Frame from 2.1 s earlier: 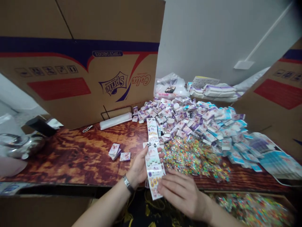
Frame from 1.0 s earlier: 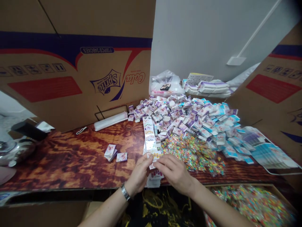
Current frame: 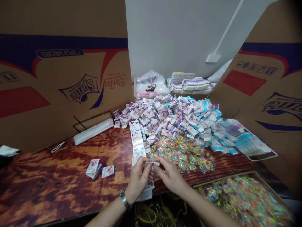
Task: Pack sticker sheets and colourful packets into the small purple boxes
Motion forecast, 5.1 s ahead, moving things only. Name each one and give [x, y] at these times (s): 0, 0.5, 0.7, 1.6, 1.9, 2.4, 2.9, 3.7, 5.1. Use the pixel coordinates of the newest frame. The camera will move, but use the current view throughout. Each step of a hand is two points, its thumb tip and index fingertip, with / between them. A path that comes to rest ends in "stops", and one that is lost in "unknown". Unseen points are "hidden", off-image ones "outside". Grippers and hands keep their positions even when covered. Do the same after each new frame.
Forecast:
nail sticker sheet: [152, 164] [168, 154] [171, 150] [146, 157] [140, 162] [140, 163] [137, 167] hidden hidden
small purple box: hidden hidden [152, 123] [139, 166] [138, 168] [138, 169] [135, 170] [137, 169] [138, 169]
left hand: [152, 165]/[152, 164] [157, 125]/[155, 122] [154, 127]/[153, 120] [142, 170]/[141, 155] [137, 172]/[139, 157] [136, 173]/[137, 160] [136, 169]/[135, 160] [135, 171]/[136, 161] [138, 172]/[140, 165]
right hand: [155, 165]/[153, 166] [168, 155]/[165, 155] [172, 152]/[168, 149] [149, 158]/[147, 158] [145, 162]/[141, 162] [143, 163]/[141, 159] [142, 163]/[141, 162] [142, 161]/[139, 156] [156, 160]/[156, 156]

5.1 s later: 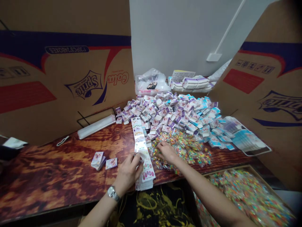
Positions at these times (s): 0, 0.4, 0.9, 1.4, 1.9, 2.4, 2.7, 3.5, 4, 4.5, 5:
colourful packet: [157, 144] [156, 143] [142, 156] [142, 158] [143, 158] [143, 159] [143, 160] [143, 160] hidden hidden hidden
left hand: [141, 162]/[142, 156] [141, 163]/[142, 157] [140, 166]/[143, 159] [141, 166]/[144, 159] [142, 166]/[145, 158] stops
right hand: [157, 154]/[157, 150] [158, 144]/[156, 145] [145, 158]/[147, 160] [146, 158]/[147, 160] [146, 157]/[144, 152] [150, 163]/[146, 160] [148, 168]/[144, 166] [150, 168]/[144, 160] [152, 165]/[145, 163] [150, 161]/[146, 154] [147, 160]/[143, 158]

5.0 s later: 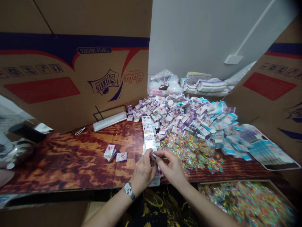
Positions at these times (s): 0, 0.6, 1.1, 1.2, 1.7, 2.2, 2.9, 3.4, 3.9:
small purple box: [153, 158] [155, 160] [150, 164] [135, 158] [119, 148] stops
nail sticker sheet: hidden hidden hidden hidden hidden [152, 151] [152, 167] [148, 180] [127, 170]
stack of sticker sheets: [150, 144] [150, 144] [150, 144] [150, 144] [150, 144] [150, 144] [150, 144] [150, 144] [150, 151]
left hand: [153, 164]/[152, 149] [153, 163]/[153, 149] [150, 165]/[146, 147] [137, 164]/[136, 149] [136, 165]/[138, 150] [154, 178]/[158, 173] [152, 152]/[156, 153] [151, 167]/[151, 167] [123, 148]/[134, 151]
right hand: [157, 157]/[154, 155] [159, 160]/[153, 156] [156, 166]/[150, 156] [159, 152]/[154, 146] [150, 145]/[147, 133] [151, 139]/[149, 137] [162, 186]/[153, 185] [153, 140]/[149, 136] [153, 143]/[150, 138]

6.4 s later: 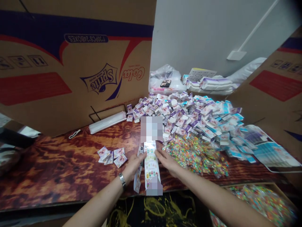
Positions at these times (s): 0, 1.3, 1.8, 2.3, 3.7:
nail sticker sheet: [139, 169] [139, 172] [135, 170] [132, 168] [135, 148]
left hand: [149, 153]/[150, 154] [150, 156]/[151, 157] [139, 152]/[141, 155] [138, 151]/[138, 152] [142, 137]/[142, 135]
right hand: [155, 151]/[152, 150] [166, 131]/[165, 129] [165, 139]/[161, 135] [152, 147]/[151, 143] [151, 152]/[148, 148]

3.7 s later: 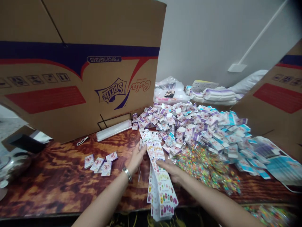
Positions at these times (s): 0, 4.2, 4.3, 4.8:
nail sticker sheet: [141, 158] [134, 169] [136, 160] [140, 154]
stack of sticker sheets: [159, 172] [153, 168] [154, 167] [152, 165]
left hand: [148, 147]/[148, 144] [143, 157]/[143, 156] [141, 149]/[141, 149] [145, 145]/[145, 145]
right hand: [157, 163]/[154, 159] [155, 165]/[158, 152] [154, 161]/[159, 149] [152, 154]/[156, 143]

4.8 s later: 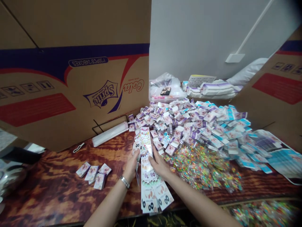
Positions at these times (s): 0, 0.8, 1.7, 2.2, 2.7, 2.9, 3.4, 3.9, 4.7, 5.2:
nail sticker sheet: [137, 158] [143, 155] [137, 152] [142, 140] [134, 159] [136, 178] [160, 190] [163, 219] [159, 194] [160, 192]
stack of sticker sheets: [150, 169] [156, 169] [151, 170] [152, 170] [153, 170] [153, 174] [157, 196] stops
left hand: [141, 149]/[142, 147] [147, 154]/[144, 144] [142, 146]/[141, 144] [149, 141]/[148, 140] [137, 149]/[138, 151] [136, 160]/[141, 161] [163, 195]/[164, 193] [157, 189]/[157, 185] [162, 193]/[160, 186] [159, 194]/[160, 187]
right hand: [150, 157]/[153, 145] [154, 162]/[155, 149] [158, 161]/[151, 152] [152, 157]/[152, 146] [153, 158]/[155, 147] [156, 158]/[156, 145] [167, 164]/[163, 156] outside [168, 201]/[158, 196] [169, 198]/[162, 194]

